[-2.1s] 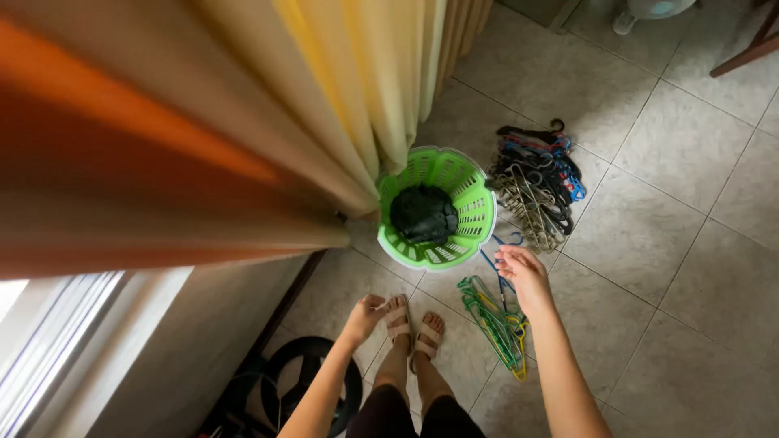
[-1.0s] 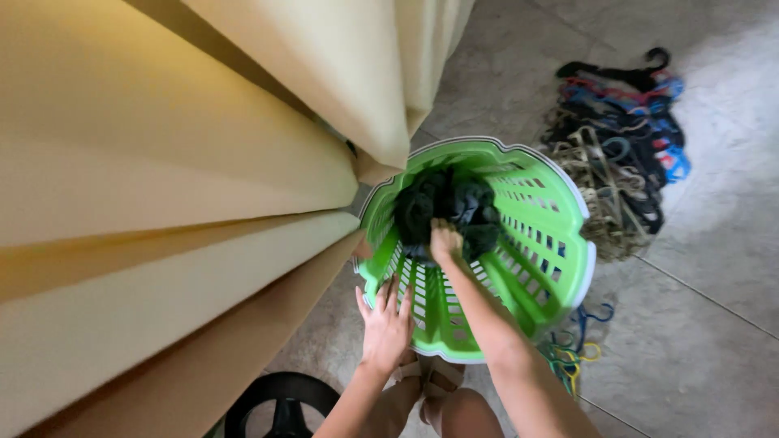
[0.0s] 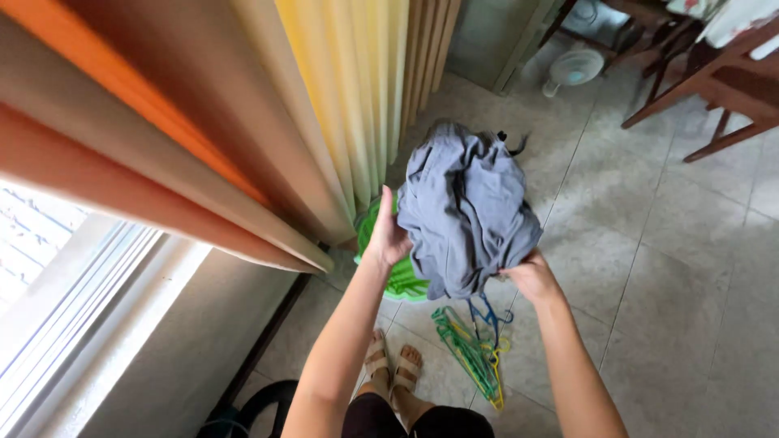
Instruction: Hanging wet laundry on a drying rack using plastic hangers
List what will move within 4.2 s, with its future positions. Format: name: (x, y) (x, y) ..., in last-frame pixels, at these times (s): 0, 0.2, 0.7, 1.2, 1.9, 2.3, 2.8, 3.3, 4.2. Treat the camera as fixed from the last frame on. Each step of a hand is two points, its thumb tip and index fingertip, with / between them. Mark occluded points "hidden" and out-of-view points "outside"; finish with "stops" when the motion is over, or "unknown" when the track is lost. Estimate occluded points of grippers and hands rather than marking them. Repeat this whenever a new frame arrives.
grey cargo pants: (466, 209) (467, 214) (437, 268) (456, 278) (452, 181) (425, 171) (414, 179) (304, 120) (312, 213)
left hand: (387, 184)/(429, 197) (426, 169)/(418, 156) (456, 180)/(471, 159) (468, 141)/(406, 91) (315, 48)/(346, 23) (247, 46)/(242, 28) (193, 61)/(227, 38) outside (99, 116)/(129, 70)
right hand: (505, 267)/(507, 245) (504, 268)/(511, 236) (563, 278)/(600, 226) (550, 34)/(547, 70) outside (627, 52)/(622, 34) outside outside (452, 55)/(451, 32)

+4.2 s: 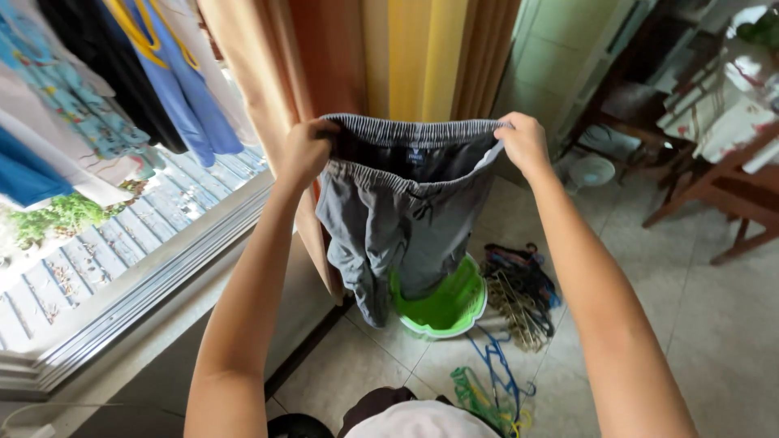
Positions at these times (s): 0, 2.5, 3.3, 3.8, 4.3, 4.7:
grey cargo pants: (408, 213) hidden (512, 260) (535, 215) (571, 219) (588, 204)
dark blue plastic hanger: (505, 380) (499, 379) (579, 304) (636, 215) (671, 170) (751, 100)
right hand: (496, 132)/(495, 121) (527, 389)/(532, 389) (609, 313)/(611, 310) (657, 215)/(659, 214) (678, 157)/(682, 160) (652, 206)/(661, 207)

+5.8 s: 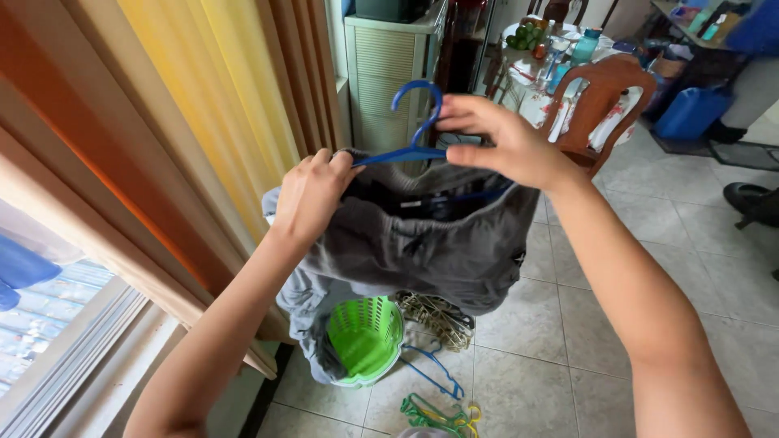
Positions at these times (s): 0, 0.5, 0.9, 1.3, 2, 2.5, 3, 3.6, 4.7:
grey cargo pants: (408, 249) (418, 244) (427, 246) (478, 219) (501, 207) (563, 156) (546, 100) (501, 48) (380, 34)
dark blue plastic hanger: (416, 158) (466, 147) (458, 165) (507, 127) (566, 112) (620, 67) (581, 25) outside outside
left hand: (361, 173)/(341, 172) (397, 146)/(363, 121) (351, 202)/(374, 178) (361, 211)/(358, 170) (392, 201)/(377, 212) (452, 194)/(424, 181) (455, 170)/(441, 162) (467, 24)/(453, 24) outside/(312, 3)
right hand: (449, 150)/(449, 107) (458, 84)/(463, 97) (446, 102)/(453, 113) (502, 44)/(512, 58) (585, 37)/(586, 49) (640, 1)/(641, 9) outside outside outside

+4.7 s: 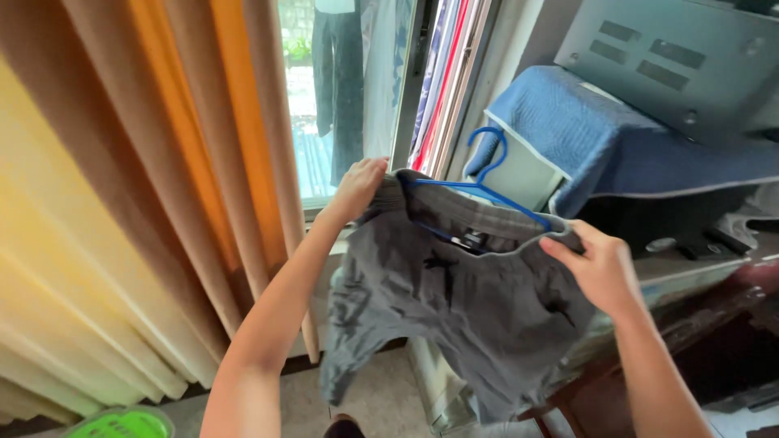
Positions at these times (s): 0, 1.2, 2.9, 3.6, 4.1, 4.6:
grey cargo pants: (450, 292) (407, 223) (259, 48) (276, 30) (252, 15) outside
dark blue plastic hanger: (480, 192) (426, 89) outside outside outside outside
sliding glass window panel: (347, 103) (272, 79) (99, 105) (148, 140) (127, 94) (96, 26)
left hand: (386, 164)/(390, 159) (343, 145)/(345, 137) (199, 200)/(192, 179) (204, 151)/(206, 157) (271, 31)/(208, 4) (203, 52)/(183, 24)
right hand: (546, 244)/(550, 237) (485, 121)/(503, 111) outside outside outside outside

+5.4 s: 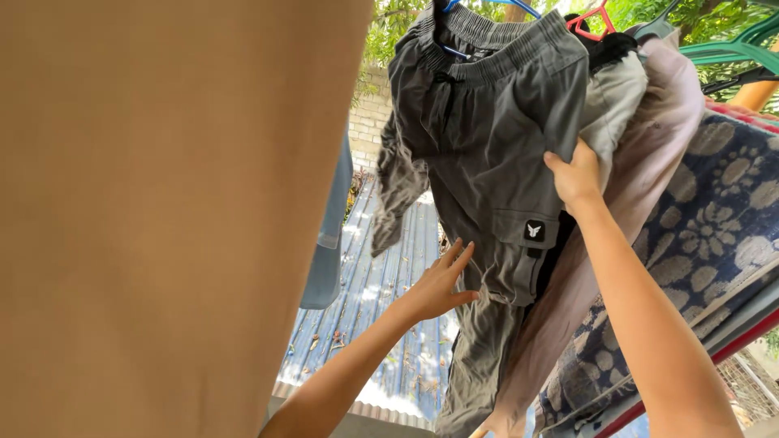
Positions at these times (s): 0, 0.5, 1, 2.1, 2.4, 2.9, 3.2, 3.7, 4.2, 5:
grey cargo pants: (487, 183) (494, 183) (466, 187) (479, 207) (474, 202) (463, 193) (450, 164) stops
light blue shirt: (329, 231) (329, 231) (329, 231) (391, 185) (396, 155) stops
royal blue shirt: (290, 133) (290, 133) (290, 133) (290, 133) (290, 133) (320, 153) (344, 148) (372, 137) stops
red and white striped garment: (246, 121) (246, 121) (246, 121) (246, 121) (246, 121) (246, 121) (246, 121) (303, 88) (309, 81) (337, 92)
left hand: (479, 294)/(473, 245) (474, 286)/(472, 242) (485, 250)/(448, 205) (415, 47)/(404, 54) outside/(354, 36) (312, 37)/(304, 45) (353, 33)/(344, 44) (250, 5)/(247, 7) outside/(263, 15) outside
right hand: (544, 151)/(552, 136) (556, 151)/(560, 149) (598, 69)/(620, 54) (443, 142)/(436, 103) (449, 141)/(462, 126) (440, 139)/(450, 116) (439, 130)/(449, 106) (449, 132)/(456, 91) (445, 132)/(451, 91) (436, 129)/(444, 89)

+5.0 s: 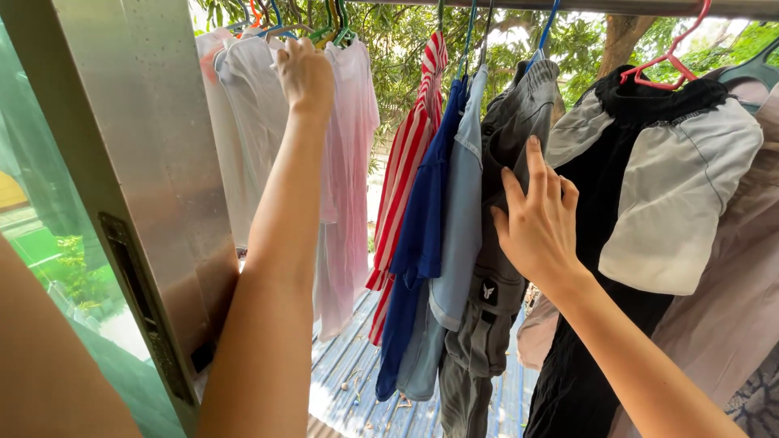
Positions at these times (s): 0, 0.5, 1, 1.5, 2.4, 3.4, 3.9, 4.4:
white garment on black hanger: (319, 170) (338, 169) (348, 178) stops
white garment on yellow hanger: hidden hidden (299, 123) (328, 140) (345, 141) (345, 141) (345, 141) hidden
white top on green hanger: (270, 128) (270, 128) (270, 128) (270, 128) (297, 122) (299, 118) (324, 131) (305, 137)
left hand: (312, 68)/(315, 74) (349, 57)/(354, 70) (319, 79)/(316, 58) (334, 70)/(345, 79) (335, 50)/(345, 54) (358, 4)/(332, 35) (343, 72)/(336, 80) (362, 53)/(380, 18)
right hand: (498, 208)/(506, 171) (498, 202)/(510, 164) (498, 209)/(509, 172) (499, 208)/(510, 168) (515, 203)/(528, 161) (487, 196)/(492, 154) (506, 205)/(512, 162) (515, 115)/(536, 88)

